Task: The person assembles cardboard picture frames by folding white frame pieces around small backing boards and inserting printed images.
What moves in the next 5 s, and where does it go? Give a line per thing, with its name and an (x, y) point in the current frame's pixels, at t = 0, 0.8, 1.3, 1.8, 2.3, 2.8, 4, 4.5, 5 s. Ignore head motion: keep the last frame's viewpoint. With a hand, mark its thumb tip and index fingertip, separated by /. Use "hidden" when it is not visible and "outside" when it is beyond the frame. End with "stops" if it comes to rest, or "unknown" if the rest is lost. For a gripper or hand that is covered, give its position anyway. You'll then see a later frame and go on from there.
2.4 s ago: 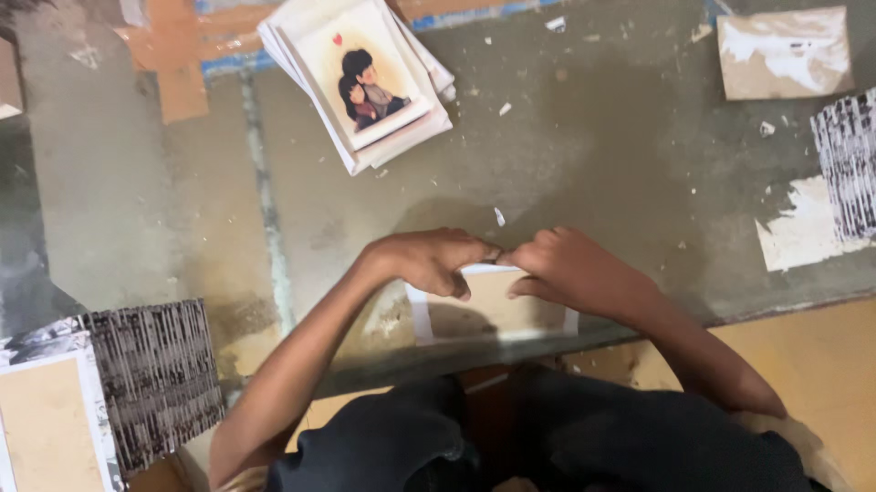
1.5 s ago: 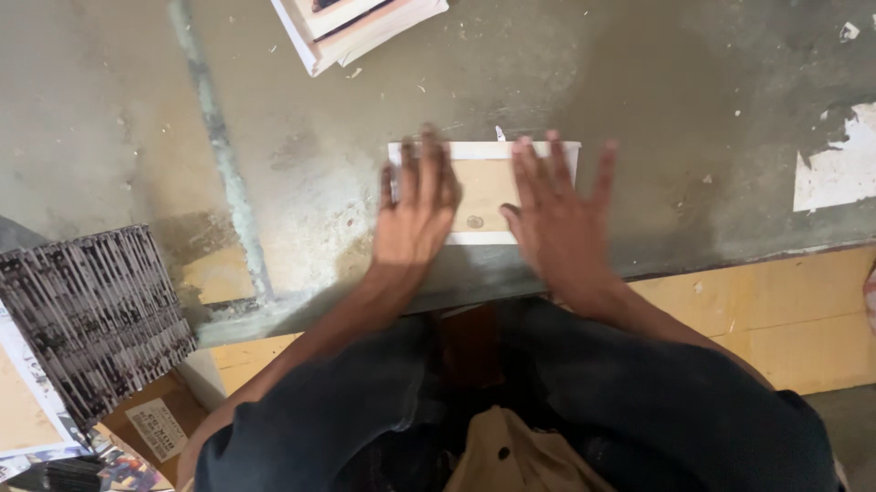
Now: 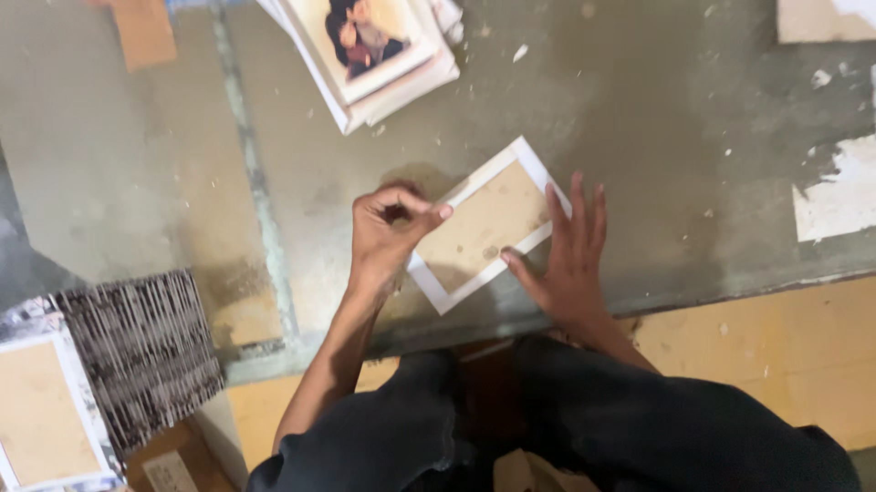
backing board wrapped in white-edged couple print: (486, 225) (485, 221) (491, 227) (492, 245) (487, 244) (495, 238) (482, 251) (482, 251) (487, 266)
left hand: (444, 211)/(433, 218) (569, 284)/(587, 243) (461, 184)/(435, 190) (454, 232)/(466, 229) (425, 180)/(450, 194) (361, 176)/(375, 181) (424, 195)/(445, 199) (439, 191)/(444, 179) (463, 237)/(465, 199)
right hand: (504, 255)/(555, 189) (654, 184)/(655, 134) (483, 263)/(565, 173) (532, 212)/(525, 183) (532, 159)/(515, 183) (542, 151)/(532, 179) (524, 172)/(509, 189) (513, 191)/(513, 178) (486, 265)/(480, 193)

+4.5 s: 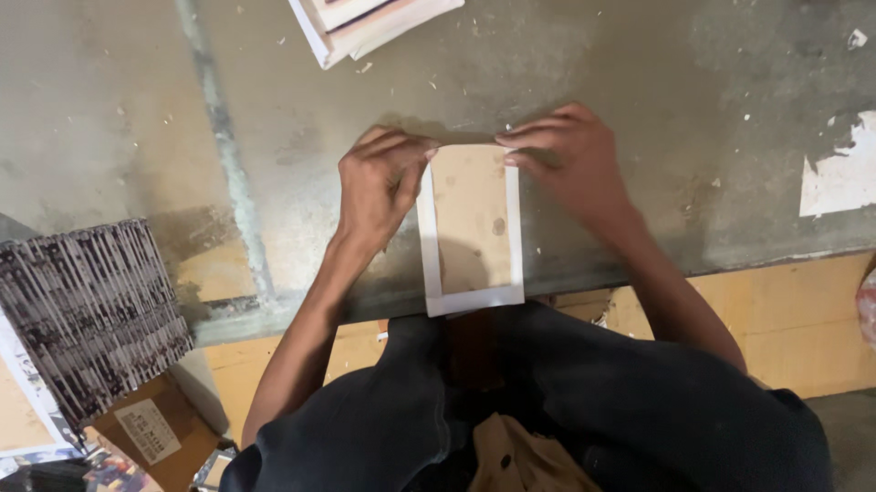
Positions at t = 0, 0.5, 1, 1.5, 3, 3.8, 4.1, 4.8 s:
backing board wrapped in white-edged couple print: (471, 225) (476, 240) (468, 233) (465, 239) (489, 42) (470, 218) (467, 224) (457, 227)
left hand: (425, 157)/(432, 143) (450, 208)/(454, 166) (453, 170)/(449, 179) (511, 119)/(490, 63) (388, 138)/(392, 116) (410, 166)/(428, 181) (425, 178)/(430, 170) (403, 173)/(421, 160)
right hand: (507, 159)/(508, 144) (474, 239)/(470, 160) (463, 232)/(461, 168) (468, 233)/(497, 168) (551, 191)/(654, 110) (545, 159)/(514, 175) (518, 168)/(504, 172) (492, 166)/(482, 153)

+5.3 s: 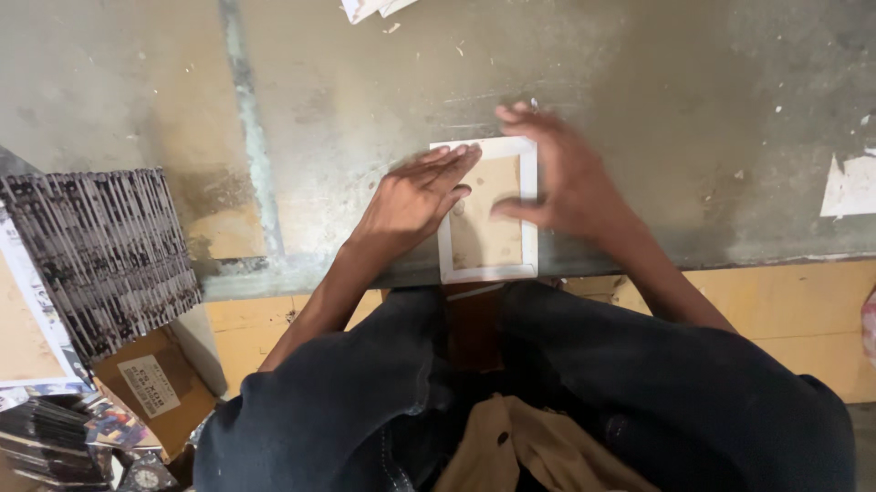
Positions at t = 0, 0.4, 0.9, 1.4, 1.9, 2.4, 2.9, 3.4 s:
backing board wrapped in white-edged couple print: (487, 209) (486, 213) (489, 210) (474, 207) (484, 210) (476, 211) (308, 99) (1, 301)
left hand: (469, 192)/(474, 147) (451, 106)/(458, 133) (530, 97)/(507, 41) (617, 98)/(606, 33) (527, 115)/(513, 60) (483, 117)/(452, 113) (232, 223)/(244, 196) (82, 382)/(2, 356)
right hand: (499, 208)/(512, 133) (485, 226)/(488, 154) (486, 221)/(520, 163) (478, 199)/(567, 135) (482, 225)/(542, 143) (482, 289)/(493, 215) (612, 179)/(592, 187) (445, 90)/(426, 39)

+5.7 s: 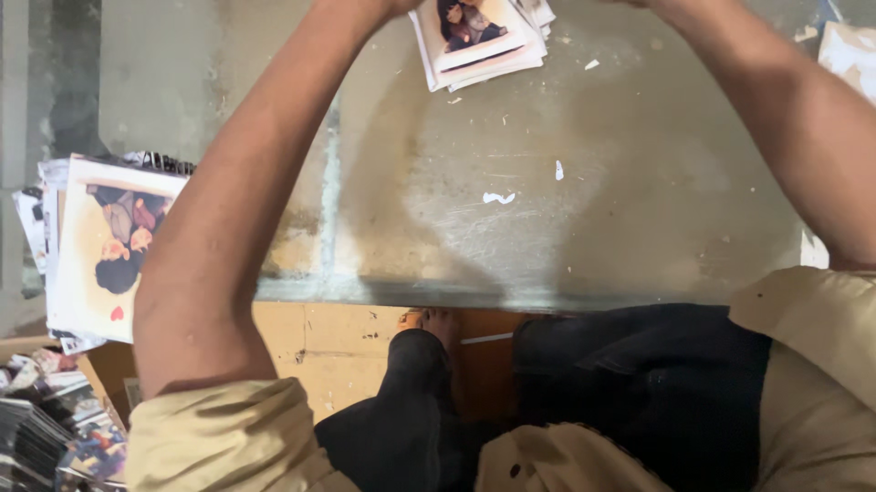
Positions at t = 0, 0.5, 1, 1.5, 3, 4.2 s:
backing board with white paper border: hidden (508, 19) (549, 68) (491, 252) (507, 213) (511, 234)
left hand: (425, 36)/(422, 23) (456, 36)/(453, 21) (479, 111)/(477, 98) (472, 234)/(480, 220) (422, 192)/(431, 167) (502, 177)/(527, 148)

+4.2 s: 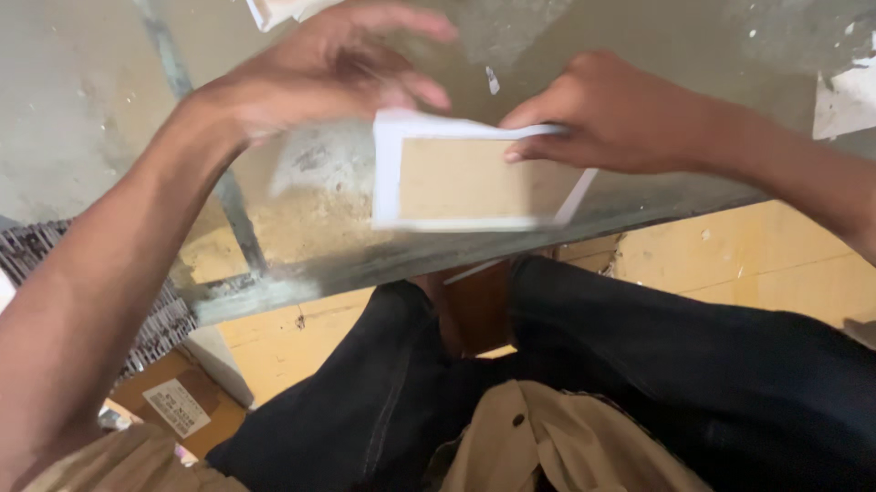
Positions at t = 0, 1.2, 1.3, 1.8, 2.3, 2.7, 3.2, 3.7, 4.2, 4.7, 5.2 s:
backing board with white paper border: (476, 175) (494, 134) (495, 137) (492, 126) (486, 129) (468, 133) (479, 136) (472, 143) (482, 122) (475, 129) (484, 139)
left hand: (423, 130)/(459, 64) (411, 114)/(437, 86) (411, 104)/(432, 88) (419, 90)/(430, 76) (415, 97)/(428, 86) (432, 124)/(454, 65) (417, 135)/(440, 93) (457, 99)/(408, 89) (455, 131)/(464, 135) (388, 49)/(427, 70) (425, 70)/(437, 86)
right hand: (521, 157)/(508, 140) (568, 79)/(590, 63) (568, 75)/(588, 59) (569, 63)/(583, 51) (499, 127)/(489, 30) (500, 128)/(475, 88) (506, 162)/(522, 91) (503, 183)/(515, 45) (535, 110)/(526, 81) (529, 25)/(512, 62) (520, 43)/(516, 49)

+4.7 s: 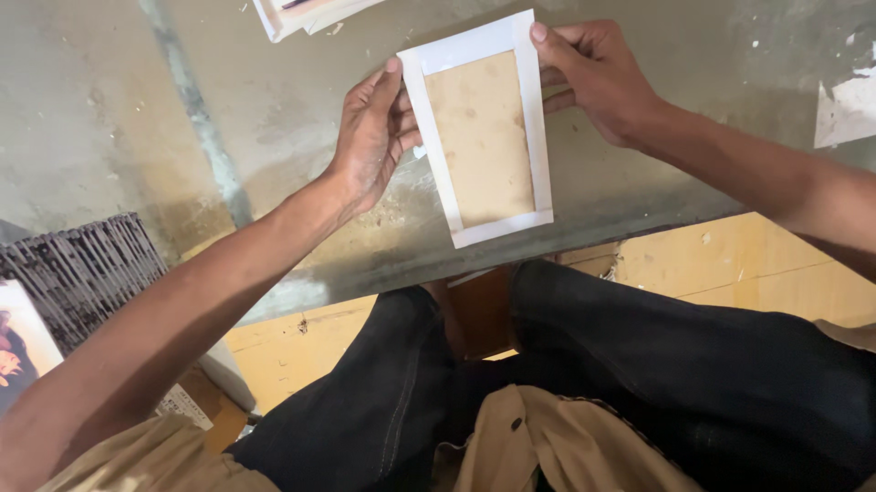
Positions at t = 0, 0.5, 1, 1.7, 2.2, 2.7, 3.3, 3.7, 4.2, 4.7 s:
backing board with white paper border: (480, 137) (489, 146) (488, 157) (486, 174) (480, 169) (485, 158) (469, 178) (466, 190) (516, 103) (494, 170)
left hand: (393, 56)/(432, 76) (431, 76)/(442, 92) (434, 112)/(448, 94) (460, 150)/(468, 87) (454, 138)/(473, 97) outside (609, 52)/outside (517, 77)/(478, 68) (448, 170)/(423, 83) (423, 113)/(439, 125)
right hand: (537, 31)/(518, 67) (526, 48)/(522, 54) (528, 93)/(524, 68) (510, 143)/(516, 65) (496, 180)/(485, 99) (485, 185)/(511, 97) (473, 176)/(574, 92) (463, 230)/(537, 120) (598, 119)/(603, 82) (578, 98)/(534, 123)

